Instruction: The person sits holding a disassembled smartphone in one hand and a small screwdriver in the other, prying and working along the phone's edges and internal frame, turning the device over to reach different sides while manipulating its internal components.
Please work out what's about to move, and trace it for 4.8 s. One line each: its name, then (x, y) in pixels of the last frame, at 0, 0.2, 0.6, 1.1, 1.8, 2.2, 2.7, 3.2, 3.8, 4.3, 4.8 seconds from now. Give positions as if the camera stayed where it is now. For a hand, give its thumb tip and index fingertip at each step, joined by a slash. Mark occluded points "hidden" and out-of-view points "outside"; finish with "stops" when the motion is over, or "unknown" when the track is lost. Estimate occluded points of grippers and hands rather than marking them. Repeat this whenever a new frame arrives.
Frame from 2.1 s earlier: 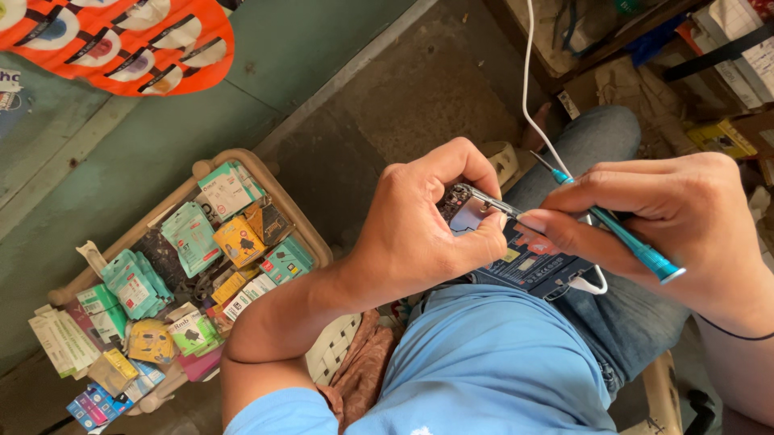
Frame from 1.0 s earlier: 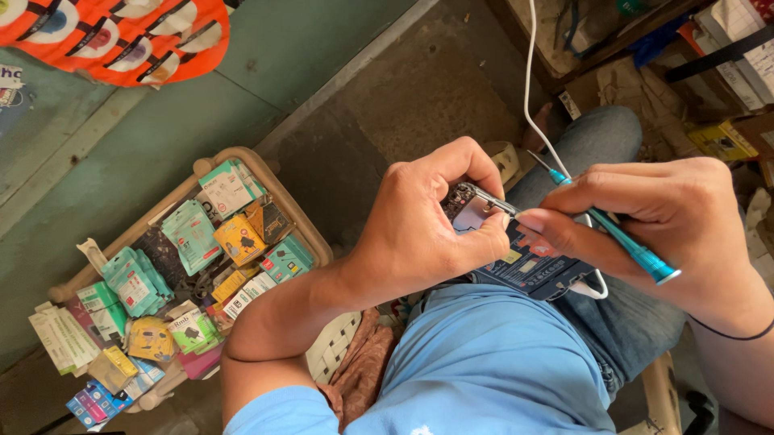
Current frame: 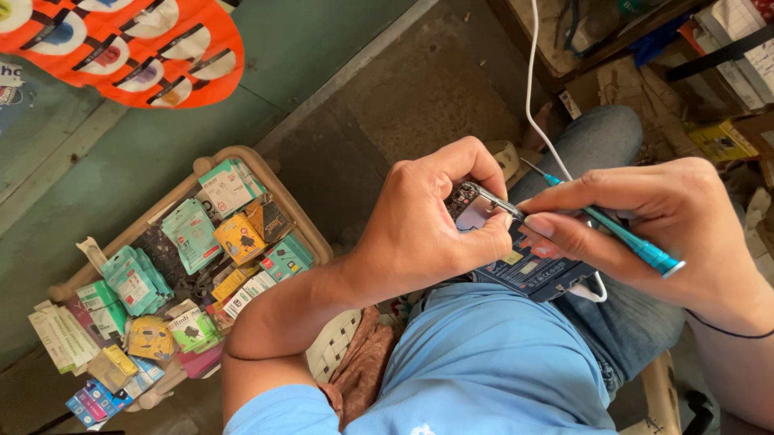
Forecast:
disassembled smartphone: (518, 247) (518, 246) (519, 247) (520, 247) (519, 245) (516, 246) (516, 245) (537, 231) (541, 243) (546, 253) (547, 255)
small turquoise screwdriver: (608, 222) (607, 223) (610, 225) (610, 225) (600, 213) (589, 213) (603, 216) (635, 196) (691, 248) (678, 244) (682, 237)
white charging cable: (530, 117) (530, 117) (530, 117) (530, 117) (530, 117) (530, 117) (530, 117) (540, 69) (512, 90) (496, 107) (489, 110)
left hand: (506, 218)/(491, 202) (507, 219)/(493, 203) (508, 221)/(493, 205) (511, 220)/(496, 204) (505, 217)/(492, 202) (503, 218)/(489, 203) (501, 226)/(498, 199) (515, 269)/(540, 122) (530, 323)/(534, 131) (545, 345)/(552, 177) (547, 349)/(553, 189)
right hand: (539, 224)/(532, 207) (542, 228)/(533, 212) (545, 231)/(534, 216) (546, 229)/(535, 214) (537, 210)/(529, 204) (532, 228)/(525, 216) (542, 232)/(537, 215) (580, 197)/(567, 191) (594, 215)/(646, 202) (581, 216)/(643, 212) (583, 211)/(655, 214)

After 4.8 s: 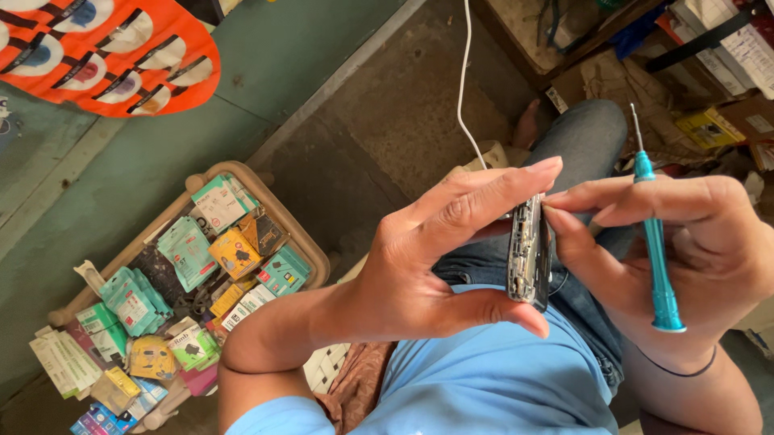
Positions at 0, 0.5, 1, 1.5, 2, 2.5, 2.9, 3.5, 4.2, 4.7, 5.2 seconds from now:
disassembled smartphone: (527, 251) (529, 252) (529, 251) (532, 252) (536, 251) (533, 253) (528, 254) (527, 255) (528, 258) (517, 246) (514, 236)
small turquoise screwdriver: (652, 226) (657, 221) (657, 216) (658, 211) (666, 200) (658, 216) (653, 231) (647, 243) (634, 255) (594, 292) (602, 278)
white charging cable: (461, 118) (460, 119) (458, 121) (455, 118) (456, 117) (459, 117) (481, 103) (477, 95) (473, 94) (475, 94) (496, 95)
left hand: (533, 341)/(525, 189) (535, 345)/(529, 191) (537, 342)/(525, 187) (541, 344)/(533, 191) (545, 341)/(534, 185) (543, 345)/(534, 189) (533, 345)/(532, 185) (533, 343)/(535, 187) (533, 345)/(531, 189) (521, 325)/(509, 173) (512, 311)/(495, 150)
right hand: (561, 207)/(626, 206) (564, 212)/(630, 208) (565, 210)/(624, 202) (569, 208)/(624, 200) (573, 205)/(640, 190) (567, 216)/(621, 202) (564, 215)/(601, 225) (548, 230)/(607, 222) (535, 244)/(593, 229) (500, 316)/(578, 264) (495, 297)/(590, 263)

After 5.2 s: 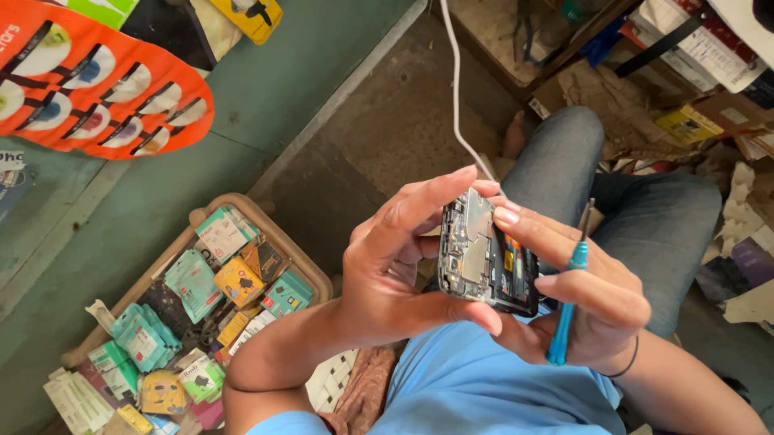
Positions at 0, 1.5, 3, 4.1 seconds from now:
disassembled smartphone: (487, 254) (506, 267) (493, 272) (495, 249)
small turquoise screwdriver: (572, 288) (598, 310) (661, 283) (573, 288)
white charging cable: (457, 128) (480, 118) (489, 145) (480, 136)
left hand: (489, 325)/(461, 177) (505, 334)/(492, 214) (449, 325)/(483, 190) (454, 236)/(516, 190)
right hand: (478, 312)/(559, 274) (490, 304)/(587, 300) (603, 334)/(640, 266) (518, 299)/(520, 275)

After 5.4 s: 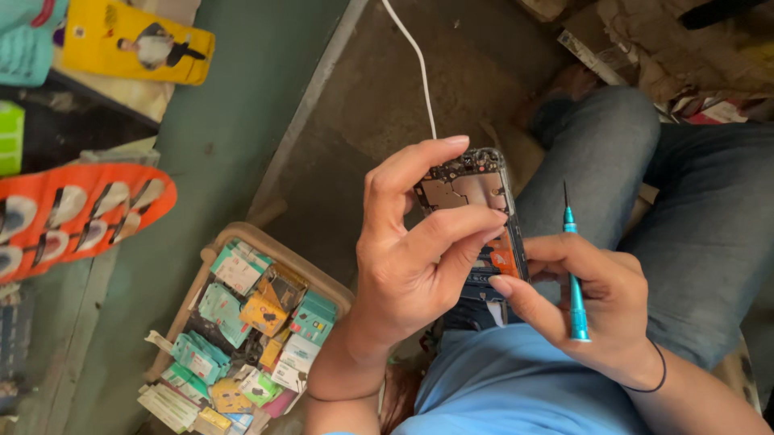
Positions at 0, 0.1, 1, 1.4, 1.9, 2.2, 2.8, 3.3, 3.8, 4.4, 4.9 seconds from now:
disassembled smartphone: (475, 217) (475, 204) (475, 204) (476, 205) (480, 176) (461, 125) (463, 132) (477, 132) (490, 139) (501, 132) (508, 132)
small turquoise screwdriver: (573, 268) (571, 255) (565, 243) (563, 241) (572, 222) (564, 234) (627, 121) (658, 140) (633, 152) (634, 157) (633, 162)
white charging cable: (426, 87) (430, 74) (432, 90) (432, 91) (425, 74) (411, 53) (494, 56) (416, 86) (448, 82) (441, 82) (438, 82)
left hand: (494, 227)/(496, 217) (492, 211)/(493, 195) (494, 199)/(480, 180) (491, 198)/(479, 184) (460, 161)/(508, 125) (379, 136)/(493, 88) (376, 115)/(504, 106) (410, 130)/(515, 96) (426, 152)/(512, 100) (438, 158)/(524, 95) (446, 164)/(522, 91)
right hand: (501, 280)/(513, 250) (500, 268)/(514, 238) (498, 258)/(516, 227) (498, 258)/(516, 228) (514, 239)/(522, 210) (513, 218)/(518, 205) (587, 109)/(576, 114) (560, 120)/(612, 105) (539, 141)/(592, 132) (543, 140)/(600, 131) (546, 140)/(597, 131)

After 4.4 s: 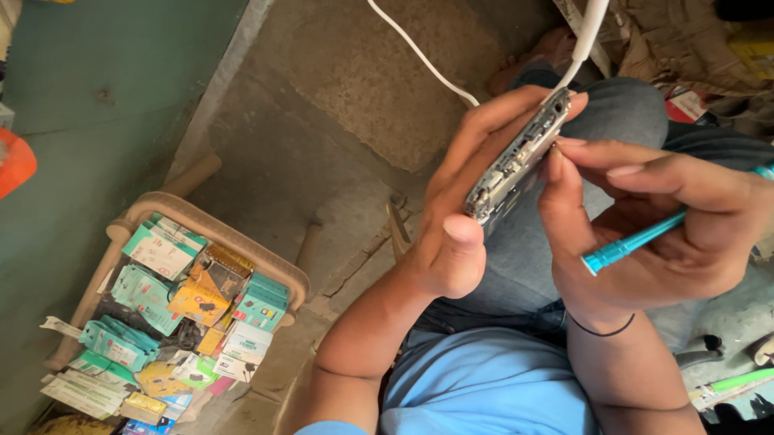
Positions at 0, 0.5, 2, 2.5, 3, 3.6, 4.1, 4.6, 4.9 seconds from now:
disassembled smartphone: (518, 160) (528, 162) (538, 170) (527, 175) (490, 154) (486, 156) (480, 156) (484, 143) (506, 162)
small turquoise screwdriver: (683, 217) (681, 224) (668, 227) (651, 240) (641, 200) (637, 247) (617, 248) (676, 218) (669, 219)
white charging cable: (447, 83) (443, 83) (437, 88) (435, 94) (428, 79) (437, 67) (434, 64) (402, 34) (447, 30)
left hand: (446, 223)/(554, 110) (455, 230)/(555, 106) (487, 251)/(549, 105) (476, 248)/(533, 110) (430, 197)/(522, 95) (399, 158)/(522, 118) (396, 162)/(517, 119) (387, 114)/(525, 81) (398, 136)/(544, 91)
right hand: (560, 167)/(645, 174) (563, 166)/(641, 174) (555, 175)/(633, 185) (560, 189)/(618, 195) (568, 164)/(610, 160) (532, 167)/(566, 186) (518, 171)/(544, 179) (566, 176)/(634, 162) (577, 207)/(629, 185)

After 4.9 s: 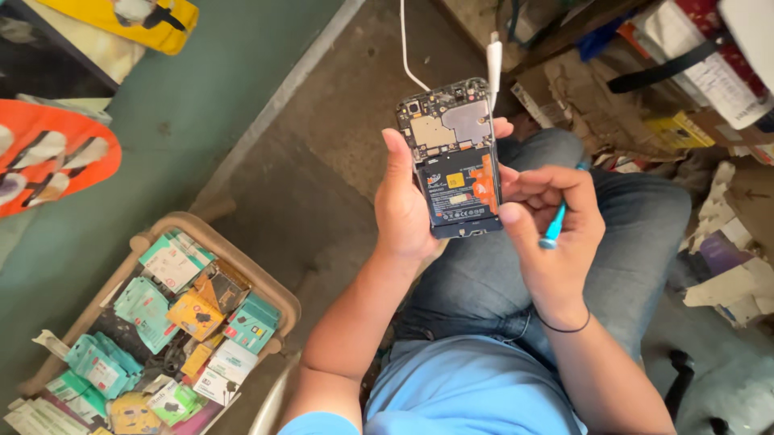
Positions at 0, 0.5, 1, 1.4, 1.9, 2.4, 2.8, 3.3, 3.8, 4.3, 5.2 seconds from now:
disassembled smartphone: (451, 158) (491, 213) (525, 219) (530, 220) (541, 217) (549, 219) (550, 219) (548, 218) (545, 216) (528, 219) (520, 211)
small turquoise screwdriver: (567, 203) (669, 245) (682, 262) (683, 262) (681, 268) (678, 273) (678, 273) (676, 275) (670, 279) (631, 301) (637, 294)
white charging cable: (409, 73) (438, 124) (434, 131) (434, 132) (434, 131) (435, 133) (436, 132) (435, 131) (433, 128) (430, 128) (439, 131)
left hand: (378, 134)/(474, 115) (427, 244)/(512, 168) (476, 290)/(530, 175) (480, 291)/(533, 172) (485, 290)/(539, 167) (495, 290)/(543, 165) (495, 290)/(543, 165) (493, 289)/(542, 164) (494, 290)/(539, 164) (487, 285)/(520, 168) (469, 271)/(524, 174)
right hand: (507, 199)/(538, 180) (546, 205)/(615, 217) (555, 219)/(638, 227) (558, 220)/(642, 228) (564, 226)/(644, 229) (567, 222)/(642, 225) (565, 228)/(643, 228) (563, 222)/(649, 234) (564, 227)/(647, 233) (530, 242)/(591, 235) (552, 229)/(610, 236)

